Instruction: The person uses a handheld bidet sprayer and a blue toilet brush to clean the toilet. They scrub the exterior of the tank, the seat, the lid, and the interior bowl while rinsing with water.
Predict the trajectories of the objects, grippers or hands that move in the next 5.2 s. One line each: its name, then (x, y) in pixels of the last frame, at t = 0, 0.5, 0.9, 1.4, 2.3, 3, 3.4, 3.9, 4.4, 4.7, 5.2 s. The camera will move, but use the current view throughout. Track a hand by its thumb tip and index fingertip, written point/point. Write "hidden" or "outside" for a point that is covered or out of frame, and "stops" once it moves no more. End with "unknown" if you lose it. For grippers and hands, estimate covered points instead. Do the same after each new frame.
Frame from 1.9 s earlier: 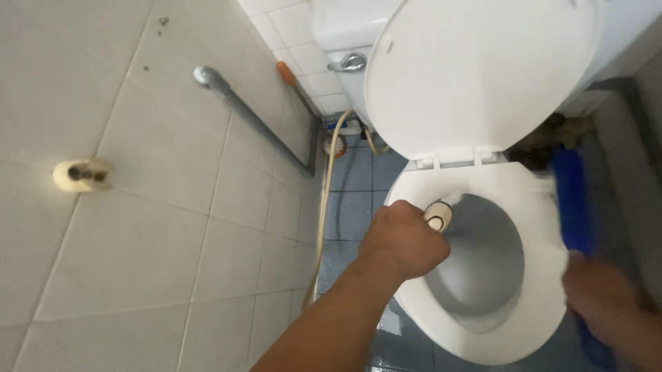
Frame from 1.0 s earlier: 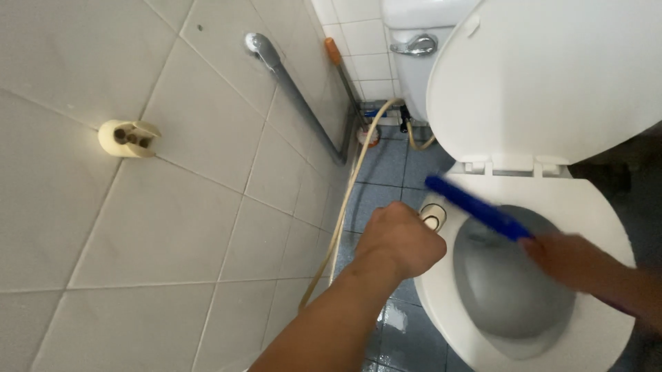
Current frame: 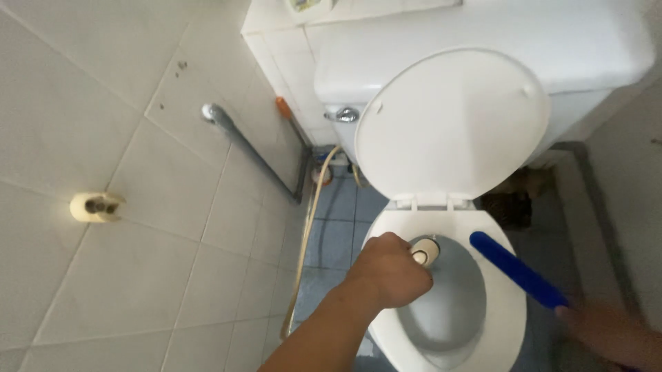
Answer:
cream handheld bidet sprayer: (424, 252) (464, 211) (478, 172) (500, 167) (511, 198) (501, 262) (517, 348) outside outside (340, 349) outside
blue brush with white bristles: (538, 289) (550, 271) (539, 251) (570, 224) (585, 247) outside outside outside outside outside outside
left hand: (413, 279)/(412, 279) (464, 239)/(448, 239) (478, 204)/(460, 207) (526, 210)/(493, 207) (516, 224)/(488, 215) (494, 288)/(470, 283) outside/(474, 355) outside outside outside/(322, 357) outside
right hand: (564, 308)/(577, 326) (600, 300)/(615, 316) (609, 283)/(622, 293) (591, 256)/(598, 257) (601, 273)/(625, 288) outside outside outside outside outside outside

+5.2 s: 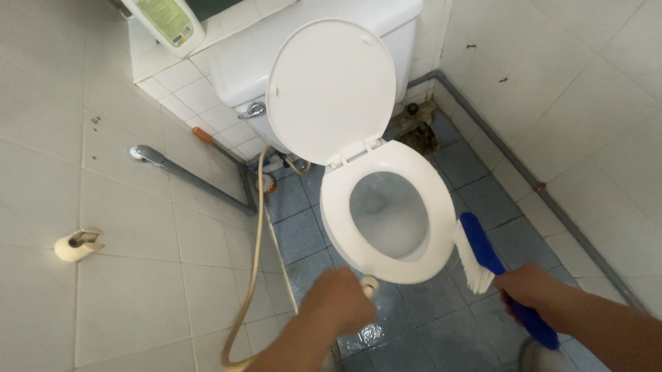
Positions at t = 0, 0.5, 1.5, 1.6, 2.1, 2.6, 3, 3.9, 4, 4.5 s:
cream handheld bidet sprayer: (368, 286) (404, 290) (356, 203) (350, 202) (371, 198) (406, 267) (338, 234) (360, 208) (349, 204) (368, 198)
left hand: (366, 314)/(353, 303) (401, 305)/(384, 305) (362, 228)/(358, 224) (354, 226)/(353, 223) (377, 224)/(377, 221) (387, 293)/(385, 287) (337, 261)/(330, 253) (370, 236)/(364, 230) (358, 231)/(353, 226) (373, 222)/(374, 217)

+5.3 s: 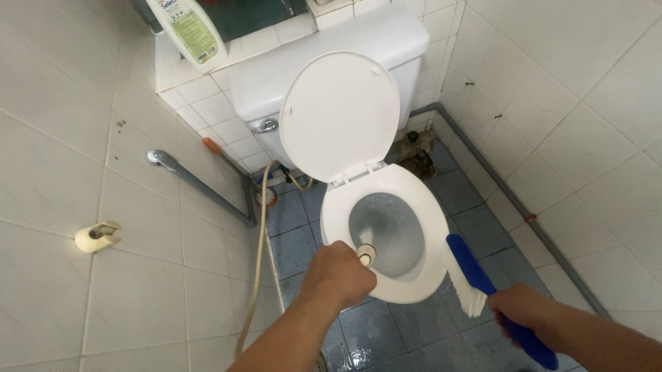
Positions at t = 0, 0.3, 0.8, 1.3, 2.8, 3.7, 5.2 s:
cream handheld bidet sprayer: (365, 255) (384, 272) (359, 228) (380, 220) (325, 253) (364, 214) (343, 246)
blue brush with white bristles: (489, 292) (489, 294) (482, 289) (491, 286) (473, 291) (491, 293) (489, 270)
left hand: (362, 279)/(357, 280) (372, 295)/(369, 289) (360, 252)/(359, 247) (378, 242)/(377, 237) (322, 275)/(316, 274) (369, 239)/(364, 235) (345, 263)/(342, 263)
right hand: (490, 308)/(495, 322) (490, 311)/(496, 324) (485, 307)/(492, 318) (492, 303)/(499, 316) (476, 309)/(484, 320) (492, 309)/(498, 322) (459, 286)/(462, 298)

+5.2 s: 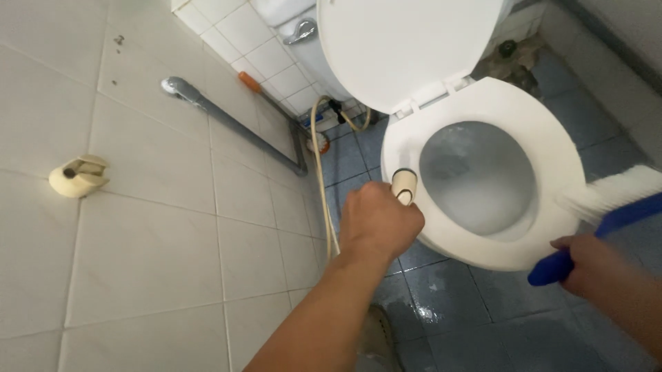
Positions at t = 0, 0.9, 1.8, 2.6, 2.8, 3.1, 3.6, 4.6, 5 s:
cream handheld bidet sprayer: (404, 186) (339, 124) outside outside outside outside outside outside outside
blue brush with white bristles: (615, 219) outside outside outside outside outside outside outside (373, 22)
white toilet seat ring: (480, 176) (457, 9) outside stops
left hand: (407, 210)/(403, 209) (357, 156)/(344, 153) outside/(483, 12) outside outside outside outside outside/(378, 1) outside/(371, 17)
right hand: (561, 239)/(563, 253) outside outside outside outside outside outside outside (427, 10)/(450, 9)

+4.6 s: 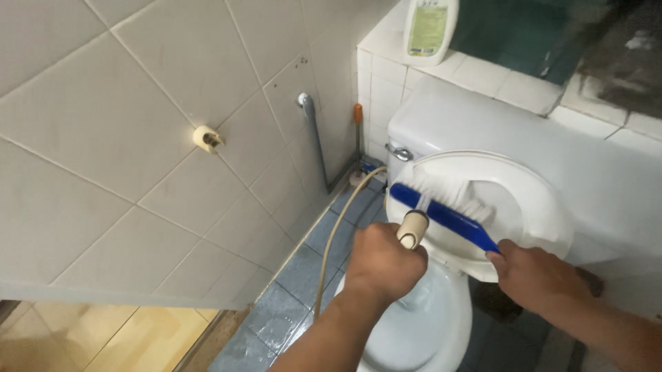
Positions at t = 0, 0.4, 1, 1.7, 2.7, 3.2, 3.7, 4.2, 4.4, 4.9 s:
cream handheld bidet sprayer: (412, 229) (407, 227) (444, 230) (494, 258) (537, 294) (525, 297) (527, 292) (526, 293) (512, 296) (444, 292)
blue brush with white bristles: (460, 225) (439, 214) (544, 255) (522, 233) (581, 316) (571, 301) (578, 290) (586, 281) (554, 292) (471, 275)
left hand: (417, 253)/(414, 255) (411, 248)/(409, 250) (447, 253)/(439, 258) (495, 285)/(481, 288) (539, 323)/(511, 313) (510, 320)/(503, 317) (518, 318)/(509, 314) (521, 320)/(511, 321) (503, 325)/(495, 327) (433, 317)/(430, 318)
right hand: (489, 252)/(504, 267) (465, 249)/(478, 260) (577, 316)/(598, 332) (557, 276)/(573, 292) (634, 369)/outside (606, 322)/(626, 331) (607, 317)/(626, 322) (622, 300)/(648, 304) (571, 308)/(595, 315) (485, 293)/(505, 305)

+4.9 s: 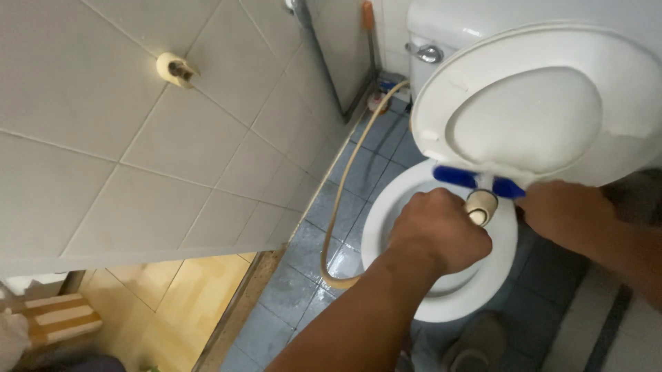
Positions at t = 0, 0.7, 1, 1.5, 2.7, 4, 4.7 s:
cream handheld bidet sprayer: (480, 208) (445, 188) (437, 189) (466, 192) (596, 201) (518, 114) (495, 103)
blue brush with white bristles: (503, 186) (486, 176) (512, 195) (540, 203) outside (606, 115) (603, 137)
left hand: (469, 237)/(464, 238) (441, 220)/(436, 219) (435, 218)/(432, 213) (460, 222)/(457, 218) (596, 238)/(575, 235) (528, 152)/(511, 165) (499, 142)/(489, 154)
right hand: (519, 204)/(542, 213) (506, 194)/(526, 208) (537, 214)/(559, 221) (558, 214)/(581, 229) outside (648, 166)/outside (650, 183)/outside

